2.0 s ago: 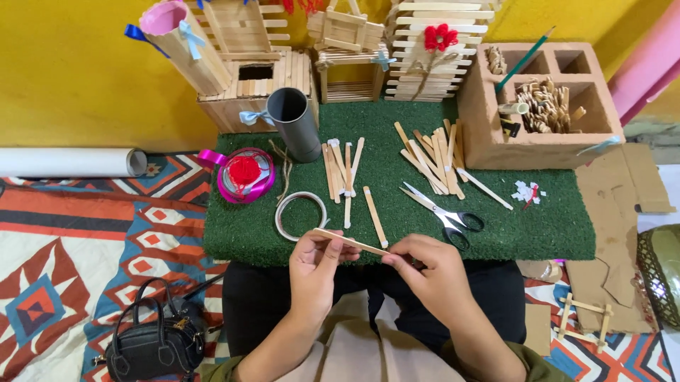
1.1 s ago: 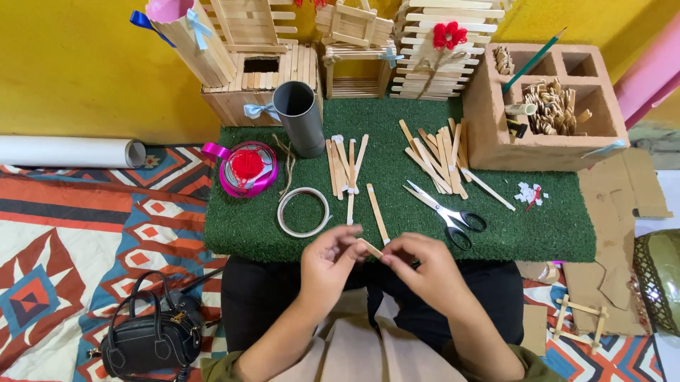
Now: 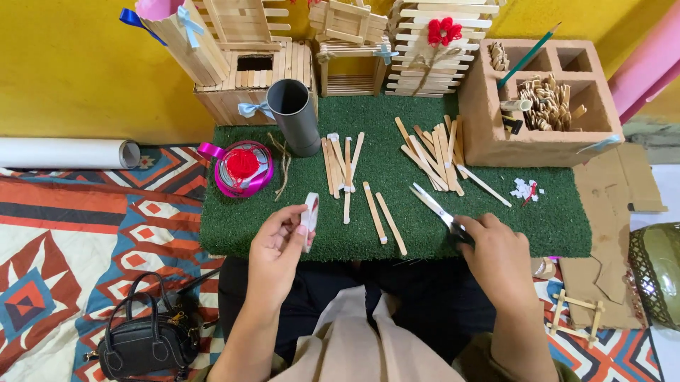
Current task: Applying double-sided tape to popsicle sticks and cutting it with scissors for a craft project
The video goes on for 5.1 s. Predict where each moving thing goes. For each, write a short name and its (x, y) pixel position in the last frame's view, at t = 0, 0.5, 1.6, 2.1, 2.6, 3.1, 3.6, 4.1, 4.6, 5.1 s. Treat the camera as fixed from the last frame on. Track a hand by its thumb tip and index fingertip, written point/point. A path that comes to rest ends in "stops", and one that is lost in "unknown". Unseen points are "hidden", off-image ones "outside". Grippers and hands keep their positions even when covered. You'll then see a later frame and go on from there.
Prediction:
roll of white double-sided tape: (309, 218) (344, 246) (360, 259) (351, 256) (366, 259) (298, 212) (305, 215) stops
black-handled scissors: (444, 216) (391, 248) (386, 260) (427, 208) stops
wooden popsicle stick: (391, 223) (391, 223) (391, 223) (391, 223) (391, 223) (386, 215) (359, 247) (364, 243) stops
left hand: (304, 231)/(308, 209) (345, 252)/(344, 221) (352, 283)/(362, 255) (344, 268)/(344, 229) (363, 277)/(368, 240) (320, 234)/(322, 201) (361, 237)/(363, 235) (362, 259)/(366, 247) stops
right hand: (463, 249)/(457, 222) (397, 294)/(397, 240) (414, 300)/(396, 251) (436, 235)/(442, 214) (369, 243)/(370, 237) (392, 228)/(397, 212) (364, 257)/(371, 242) (374, 242)/(374, 241) stops

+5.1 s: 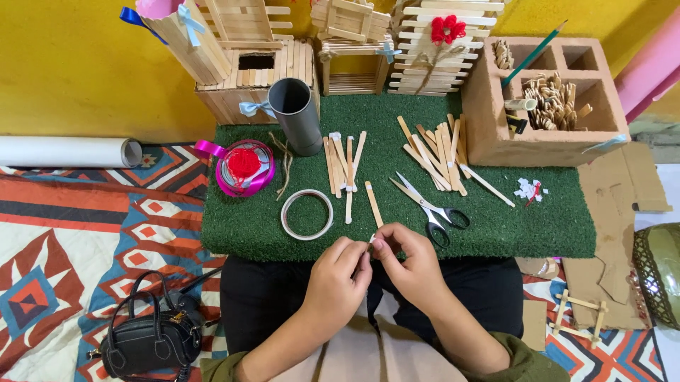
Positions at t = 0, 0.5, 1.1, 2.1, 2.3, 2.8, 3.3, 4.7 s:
roll of white double-sided tape: (306, 214) (306, 214) (306, 214) (306, 214) (306, 211) (297, 209) (316, 231) (331, 237)
wooden popsicle stick: (370, 244) (369, 245) (372, 249) (356, 245) (391, 207) (388, 215) stops
left hand: (365, 261)/(370, 249) (365, 265)/(368, 253) (366, 263)/(371, 252) (352, 246)/(353, 241) (347, 237)/(331, 203) (310, 225)/(319, 211) (317, 237)/(316, 221) (335, 261)/(324, 225)
right hand: (375, 246)/(374, 244) (378, 247)/(375, 247) (377, 249)/(378, 250) (373, 271)/(369, 257) (395, 236)/(399, 224) (431, 220)/(436, 207) (464, 240)/(458, 210) (440, 234)/(454, 206)

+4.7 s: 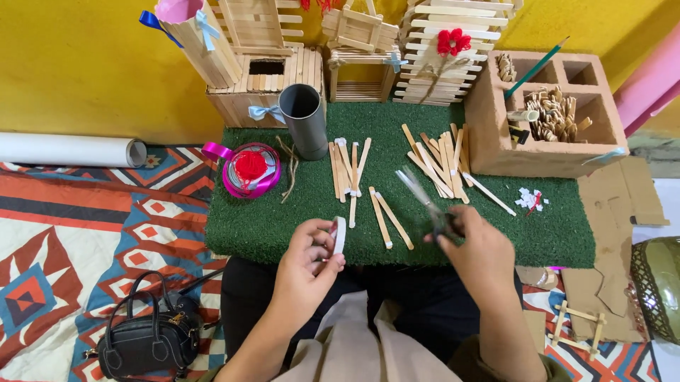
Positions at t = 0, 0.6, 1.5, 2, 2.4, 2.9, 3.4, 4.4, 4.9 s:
roll of white double-sided tape: (338, 239) (374, 263) (311, 214) (312, 216) (312, 216) (312, 216) (312, 216) (312, 216) (307, 209)
wooden popsicle stick: (394, 221) (394, 221) (396, 220) (356, 236) (365, 229) (372, 232) (404, 276) (388, 195) (391, 202)
left hand: (340, 263)/(331, 226) (368, 291)/(370, 251) (339, 236)/(340, 211) (374, 256)/(371, 257) (375, 259)/(373, 259) (378, 272)/(377, 263) (393, 302)/(390, 296) (356, 240)/(349, 210) (328, 228)/(332, 219)
right hand: (443, 239)/(457, 213) (396, 260)/(393, 242) (410, 251)/(418, 240) (385, 257)/(389, 250) (383, 260)/(383, 266) (384, 271)/(389, 269) (392, 309)/(397, 285) (396, 226)/(400, 220) (427, 225)/(431, 214)

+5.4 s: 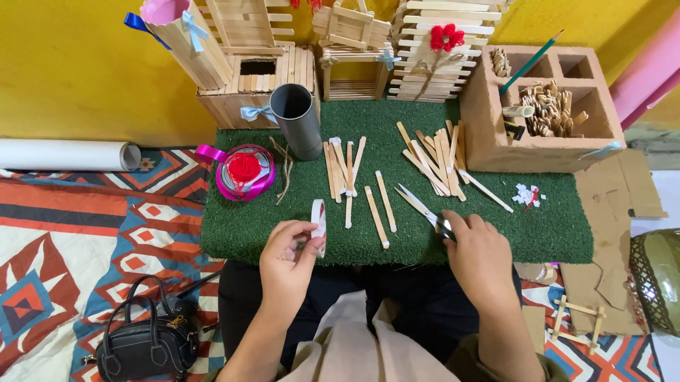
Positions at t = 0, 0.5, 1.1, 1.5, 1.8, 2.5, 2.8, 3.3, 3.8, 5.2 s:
roll of white double-sided tape: (318, 226) (335, 244) (346, 242) (352, 246) (349, 249) (371, 279) (375, 285) (386, 298) (303, 218) (296, 220)
black-handled scissors: (431, 218) (395, 248) (374, 261) (376, 263) (388, 247) (433, 221) stops
wooden popsicle stick: (487, 192) (487, 192) (487, 192) (487, 192) (487, 192) (487, 192) (487, 192) (487, 192) (483, 187) (360, 251)
left hand: (320, 237)/(316, 225) (333, 251)/(336, 236) (343, 271)/(357, 251) (348, 271)/(360, 255) (346, 271)/(351, 250) (367, 291)/(373, 263) (372, 298)/(381, 257) (376, 313)/(391, 259) (316, 254)/(327, 215) (350, 243)/(353, 239)
right hand: (447, 242)/(448, 215) (420, 278)/(397, 247) (413, 281)/(394, 251) (415, 278)/(395, 256) (410, 270)/(403, 232) (383, 273)/(383, 259) (382, 266)/(386, 261) (393, 267)/(399, 261) (485, 205)/(495, 187) (375, 272)/(380, 253)

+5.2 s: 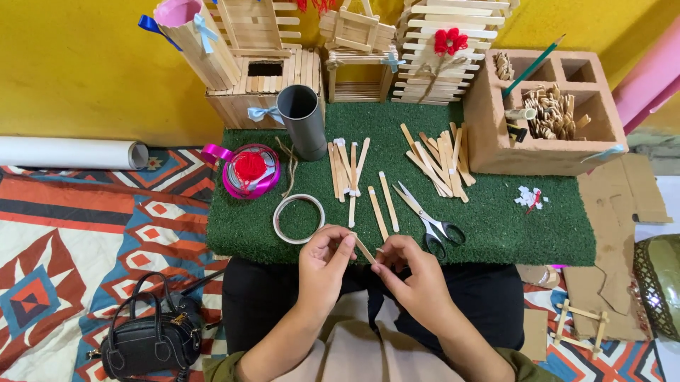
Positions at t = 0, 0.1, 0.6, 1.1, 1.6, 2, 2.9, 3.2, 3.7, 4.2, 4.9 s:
wooden popsicle stick: (378, 214) (378, 214) (378, 214) (378, 214) (378, 214) (378, 214) (378, 214) (379, 200) hidden hidden hidden
wooden popsicle stick: (362, 249) (362, 252) (387, 225) (356, 220) (345, 170) (349, 170) (349, 170) (349, 170) hidden hidden hidden
pile of plain popsicle sticks: (438, 162) (438, 162) (438, 162) (438, 162) (438, 162) (438, 162) (438, 162) (438, 162) (438, 162) (435, 147) (438, 170)
left hand: (352, 242)/(355, 238) (354, 242)/(356, 239) (379, 272)/(376, 270) (360, 263)/(362, 258) (328, 251)/(324, 229) (326, 252)/(325, 233) (352, 261)/(357, 245) (356, 257)/(360, 244) (355, 254)/(361, 242) (355, 251)/(361, 238) (388, 266)/(396, 243)
right hand: (377, 270)/(382, 252) (373, 275)/(381, 254) (388, 246)/(409, 222) (362, 247)/(380, 223) (348, 184)/(363, 155) (390, 180)/(402, 155) (373, 202)/(389, 183) (380, 209)/(389, 190) (354, 180)/(362, 162) (434, 171)/(440, 159) (438, 193)/(462, 187)

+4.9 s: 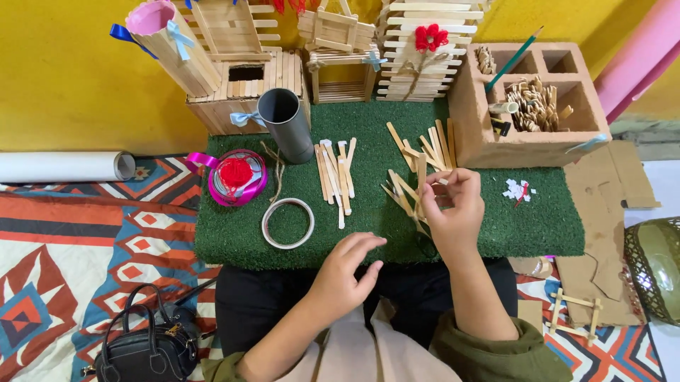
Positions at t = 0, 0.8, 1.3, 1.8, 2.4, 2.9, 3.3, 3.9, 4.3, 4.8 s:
wooden popsicle stick: (421, 180) (417, 198) (416, 213) (388, 230) (377, 245) (375, 248) (374, 248) (368, 258) (382, 287) (369, 301)
left hand: (377, 266)/(384, 243) (401, 250)/(403, 209) (404, 249)/(402, 214) (380, 226)/(384, 207) (357, 217)/(373, 218) (372, 238)/(369, 220) (373, 238)/(372, 220) (373, 235)/(380, 221) (384, 259)/(371, 205) (378, 272)/(382, 220)
right hand: (424, 191)/(447, 184) (421, 197)/(444, 192) (427, 203)/(457, 199) (393, 227)/(418, 214) (380, 241)/(401, 227) (383, 231)/(383, 227) (380, 228)/(379, 225) (379, 227)/(382, 232) (380, 248)/(376, 246) (380, 257)/(376, 257)

